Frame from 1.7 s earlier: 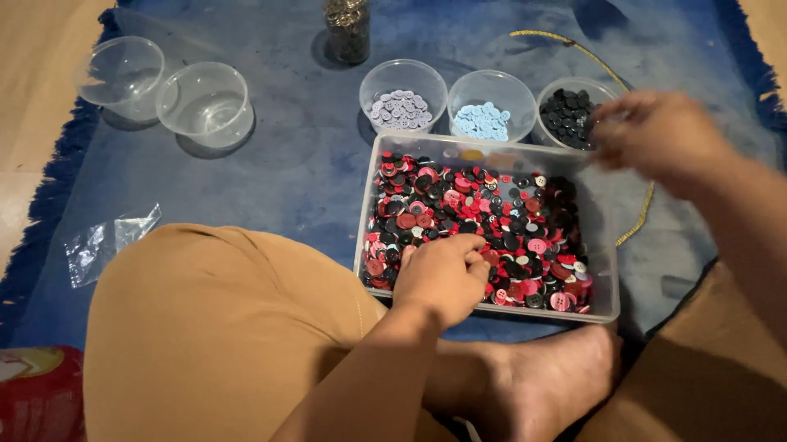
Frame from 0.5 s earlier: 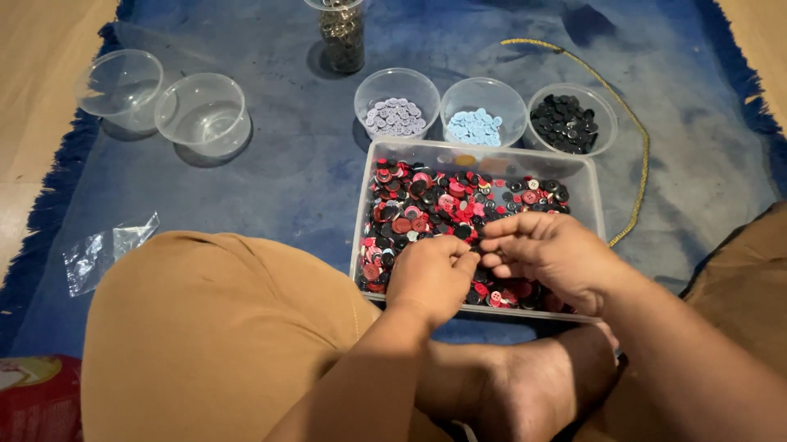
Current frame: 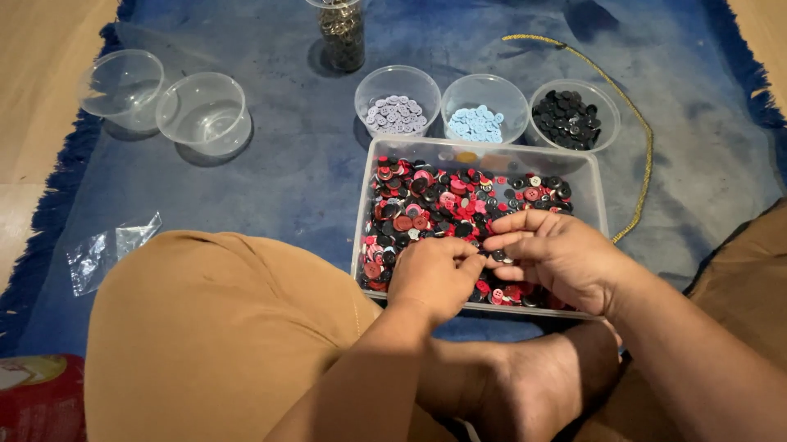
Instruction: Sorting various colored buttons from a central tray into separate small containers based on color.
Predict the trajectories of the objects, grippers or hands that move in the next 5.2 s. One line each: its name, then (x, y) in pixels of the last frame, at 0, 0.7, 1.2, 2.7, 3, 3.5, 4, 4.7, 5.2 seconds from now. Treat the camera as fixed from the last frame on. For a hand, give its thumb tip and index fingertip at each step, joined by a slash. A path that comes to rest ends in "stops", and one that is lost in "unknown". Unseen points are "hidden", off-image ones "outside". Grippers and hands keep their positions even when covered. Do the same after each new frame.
black button: (498, 255) (481, 261) hidden hidden hidden hidden hidden hidden hidden
right hand: (507, 250)/(497, 226) (488, 268)/(479, 261) (584, 138)/(583, 132) (504, 221)/(490, 212) (502, 223)/(506, 221) (489, 247)/(487, 243) (486, 257)/(488, 254) (555, 179)/(544, 168) (534, 226)/(527, 224)

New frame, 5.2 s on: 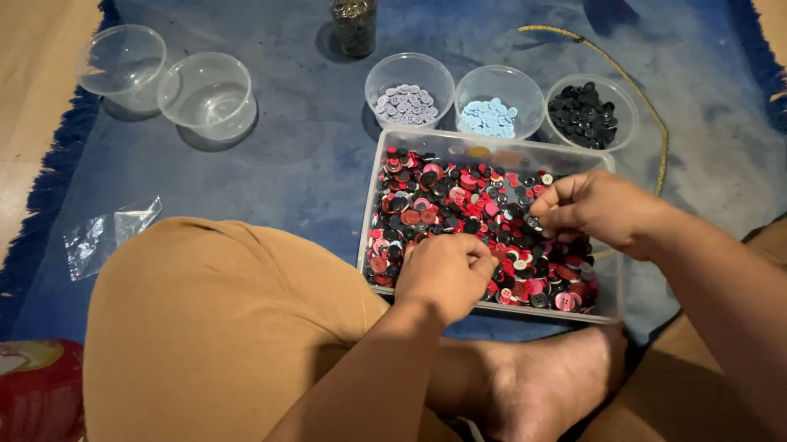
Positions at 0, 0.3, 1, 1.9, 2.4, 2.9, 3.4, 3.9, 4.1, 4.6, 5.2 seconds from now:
black button: (532, 222) (542, 218) (494, 255) hidden hidden hidden hidden hidden hidden hidden hidden
left hand: (484, 262)/(483, 271) (485, 261)/(486, 268) (485, 261)/(488, 262) (498, 256)/(482, 267) (484, 260)/(478, 261) (481, 264)/(479, 262) (481, 251)/(481, 261) (482, 242)/(481, 254) (477, 236)/(479, 248) (482, 236)/(471, 260) (474, 242)/(481, 251)
right hand: (546, 221)/(538, 219) (555, 220)/(543, 210) (506, 264)/(505, 255) (539, 206)/(536, 204) (542, 221)/(536, 210) (531, 219)/(530, 215) (497, 236)/(481, 234) (497, 229)/(488, 220) (504, 238)/(497, 240) (555, 223)/(549, 217) (503, 236)/(505, 225)

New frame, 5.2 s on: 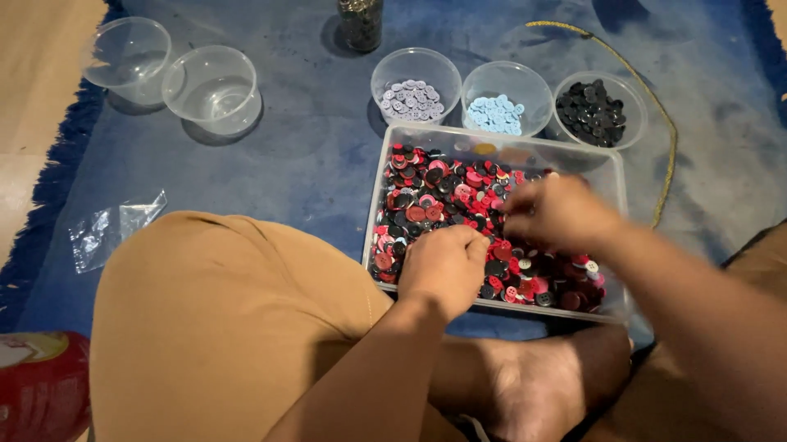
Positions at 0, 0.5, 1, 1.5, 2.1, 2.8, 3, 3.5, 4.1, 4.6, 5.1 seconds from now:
left hand: (477, 241)/(484, 251) (476, 247)/(484, 254) (475, 248)/(482, 254) (482, 255)/(487, 264) (491, 255)/(485, 261) (485, 255)/(482, 257) (481, 256)/(480, 259) stops
right hand: (506, 236)/(509, 225) (526, 215)/(517, 216) (520, 218)/(521, 213) (494, 241)/(481, 242) (620, 120)/(619, 128) (519, 240)/(507, 239) (540, 236)/(512, 232) (549, 251)/(535, 244) (529, 238)/(527, 237) (536, 233)/(540, 238) (644, 104)/(639, 103)

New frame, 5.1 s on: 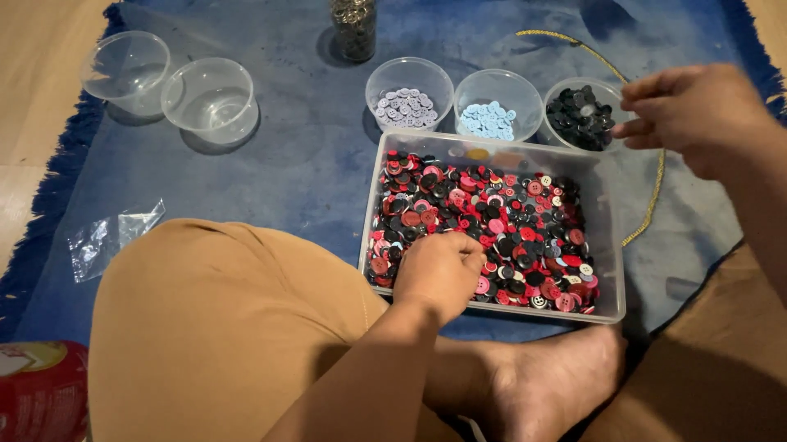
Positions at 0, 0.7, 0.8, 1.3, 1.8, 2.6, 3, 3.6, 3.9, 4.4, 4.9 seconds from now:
left hand: (472, 260)/(476, 261) (472, 266)/(485, 265) (466, 268)/(477, 272) (466, 271)/(472, 272) (466, 263)/(465, 271) (465, 266)/(466, 271) (468, 268)/(472, 270) (468, 266)/(471, 271) (468, 265)/(473, 269) (467, 285)/(472, 268) (470, 281)/(472, 266)
right hand: (633, 105)/(628, 104) (528, 267)/(500, 248) (557, 231)/(529, 222) (512, 266)/(507, 259) (544, 235)/(528, 221) (540, 231)/(531, 223) (519, 251)/(520, 246) (526, 228)/(515, 230) (504, 248)/(504, 240) (610, 134)/(606, 120) (600, 137)/(599, 128)

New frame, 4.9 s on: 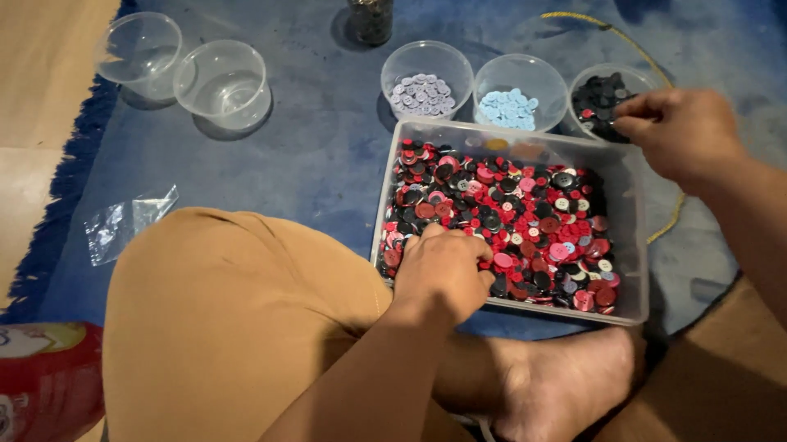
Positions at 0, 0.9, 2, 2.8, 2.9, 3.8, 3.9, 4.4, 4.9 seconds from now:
left hand: (483, 277)/(485, 261) (488, 275)/(485, 261) (509, 275)/(511, 278) (488, 266)/(494, 268) (486, 259)/(492, 254) (498, 235)/(498, 236) (503, 233)/(505, 230) (503, 249)/(506, 245) (503, 253)/(510, 246)
right hand: (627, 128)/(626, 119) (593, 124)/(603, 123) (539, 280)/(535, 273) (527, 248)/(527, 249) (540, 239)/(537, 247) (564, 248)/(559, 242) (564, 248)/(557, 242) (607, 156)/(601, 141) (516, 252)/(507, 238)

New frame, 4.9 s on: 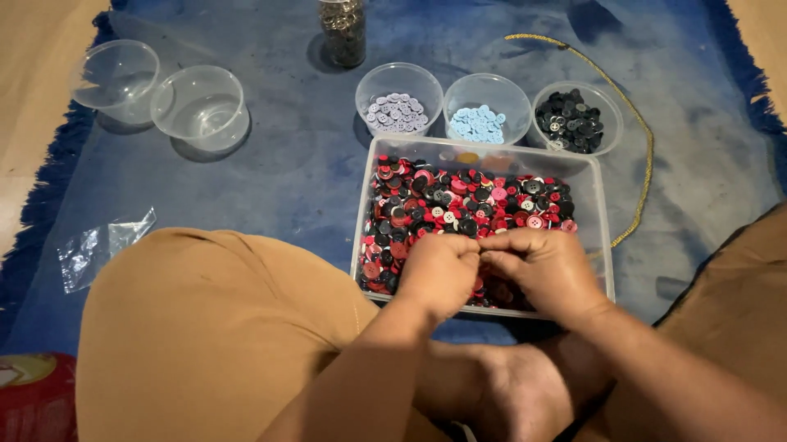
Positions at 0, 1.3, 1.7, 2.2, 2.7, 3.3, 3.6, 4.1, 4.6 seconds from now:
left hand: (478, 261)/(484, 254) (486, 270)/(486, 268) (472, 269)/(477, 272) (476, 262)/(481, 267) (439, 183)/(443, 207) (467, 206)/(482, 210) (504, 264)/(504, 262) (497, 250)/(505, 254) (502, 249)/(509, 262)
right hand: (491, 260)/(481, 246) (498, 272)/(493, 272) (540, 238)/(535, 233) (509, 253)/(501, 254) (513, 243)/(504, 228) (522, 260)/(517, 255) (514, 264)/(515, 260) (536, 244)/(515, 238) (529, 244)/(512, 236)

